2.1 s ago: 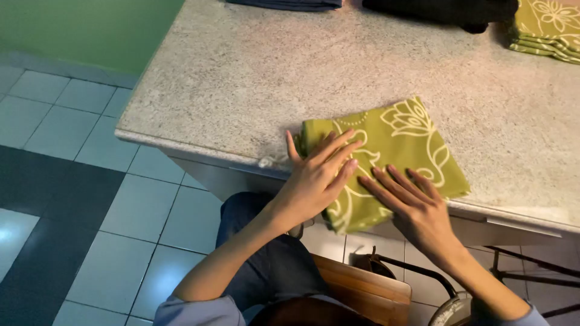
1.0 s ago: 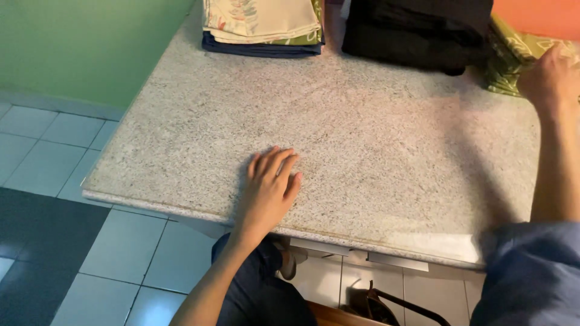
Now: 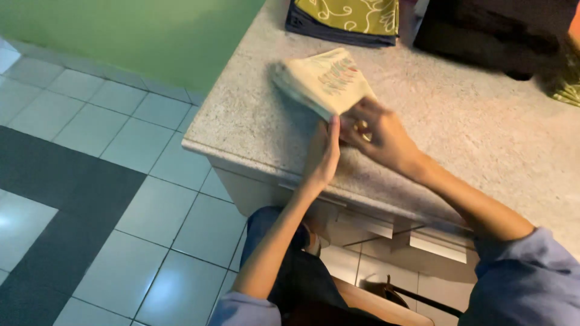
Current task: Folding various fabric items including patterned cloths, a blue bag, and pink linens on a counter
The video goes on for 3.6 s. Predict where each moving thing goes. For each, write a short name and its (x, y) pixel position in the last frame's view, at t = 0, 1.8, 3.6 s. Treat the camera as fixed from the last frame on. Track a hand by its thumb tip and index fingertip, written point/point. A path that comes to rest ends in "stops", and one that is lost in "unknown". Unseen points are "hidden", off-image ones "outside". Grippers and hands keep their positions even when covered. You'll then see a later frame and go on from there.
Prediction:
cream leaf-print pillowcase: (326, 83) hidden (424, 217)
left hand: (340, 114)/(336, 106) (241, 153)/(227, 132) (309, 146)/(307, 116)

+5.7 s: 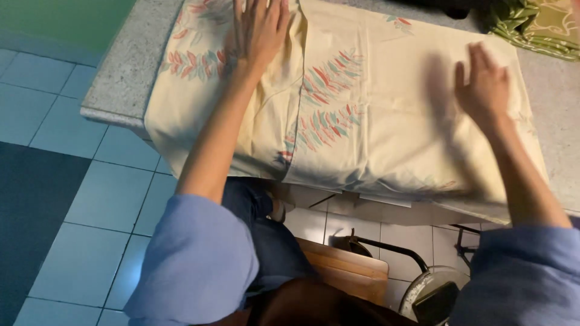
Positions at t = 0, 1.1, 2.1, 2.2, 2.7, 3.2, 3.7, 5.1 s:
cream leaf-print pillowcase: (344, 104) (356, 107) (352, 83) (352, 87) (362, 76) (359, 71) (358, 77) (326, 55)
right hand: (460, 68)/(473, 48) (521, 223)/(529, 221) (551, 97)/(550, 78) (531, 99)/(526, 85) (519, 52)/(507, 54) (364, 48)/(353, 29) (510, 70)/(515, 57) outside

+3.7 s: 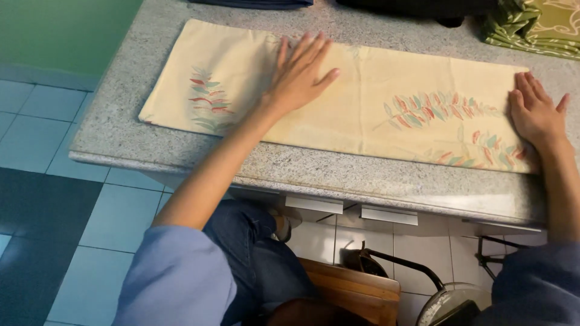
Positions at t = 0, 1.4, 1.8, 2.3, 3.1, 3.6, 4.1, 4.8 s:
cream leaf-print pillowcase: (349, 101) (306, 92) (277, 81) (272, 83) (280, 99) (343, 102) (292, 113) (306, 110)
left hand: (335, 72)/(328, 43) (175, 55)/(183, 48) (197, 57)/(199, 62) (205, 39)/(183, 9) (278, 84)/(275, 61) (258, 110)/(256, 82) (257, 109)/(252, 83) (294, 95)/(282, 70)
right hand: (513, 90)/(518, 73) (406, 27)/(415, 9) (246, 94)/(239, 74) (336, 71)/(348, 42) (354, 144)/(333, 118) (452, 104)/(461, 106) (273, 157)/(267, 135) (308, 65)/(313, 38)

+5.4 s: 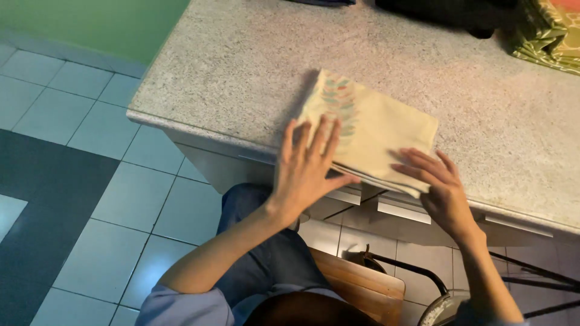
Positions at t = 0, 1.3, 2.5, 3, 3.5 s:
cream leaf-print pillowcase: (372, 131) outside outside stops
green floral pillowcase: outside outside (269, 31) (296, 114) (352, 109)
left hand: (358, 175)/(342, 122) (238, 226)/(221, 211) (236, 223)/(220, 209) (236, 159)/(254, 160) (274, 183)/(287, 178)
right hand: (419, 186)/(395, 164) outside (305, 134)/(273, 102) (380, 176)/(360, 170) (260, 94)/(273, 88)

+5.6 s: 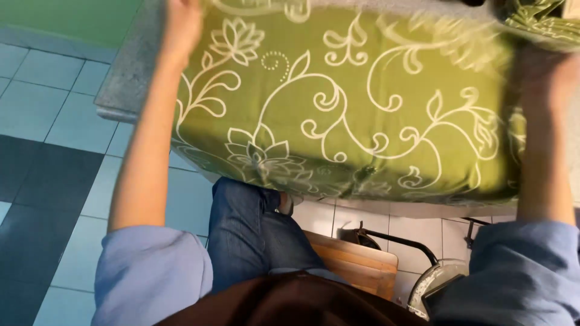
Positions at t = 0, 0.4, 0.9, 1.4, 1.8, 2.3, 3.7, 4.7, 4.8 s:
green floral pillowcase: (349, 104) (367, 107) (353, 103) (351, 107) (357, 106) (368, 108) (365, 106) (361, 71) (365, 72)
left hand: outside (246, 38)/(242, 13) (290, 23)/outside (289, 36)/(295, 8) outside (261, 96)/(258, 67) (187, 163)/(192, 162) (195, 18)/(210, 11) (197, 17)/(210, 9)
right hand: (535, 41)/(533, 45) (353, 77)/(345, 46) (507, 60)/(508, 41) (510, 65)/(510, 45) (485, 56)/(506, 39) (502, 134)/(497, 108) (545, 208)/(535, 209) outside/(577, 71) (577, 76)/(571, 73)

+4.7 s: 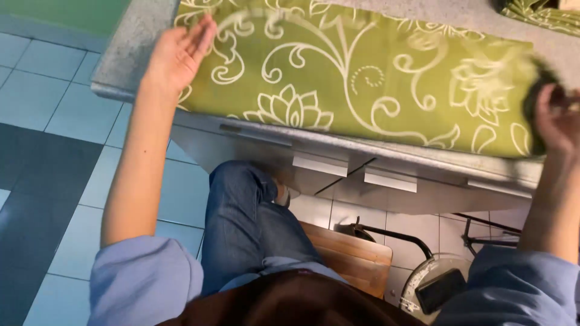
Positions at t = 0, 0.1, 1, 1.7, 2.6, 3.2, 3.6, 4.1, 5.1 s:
green floral pillowcase: (353, 80) (358, 80) (366, 72) (353, 71) (349, 67) (272, 62) (265, 63) (273, 62) (354, 80)
left hand: (188, 24)/(203, 17) (191, 23)/(203, 15) (277, 59)/(274, 26) (355, 35)/(360, 14) (172, 17)/outside (206, 26)/(197, 25) (171, 44)/(157, 16) (236, 39)/(229, 8) (278, 61)/(284, 37)
right hand: (572, 95)/(569, 85) (569, 89)/(564, 87) (389, 56)/(376, 37) (523, 65)/(526, 46) (551, 46)/(568, 42) (275, 60)/(279, 25) (320, 97)/(316, 62) (299, 51)/(292, 25) (425, 52)/(427, 49)

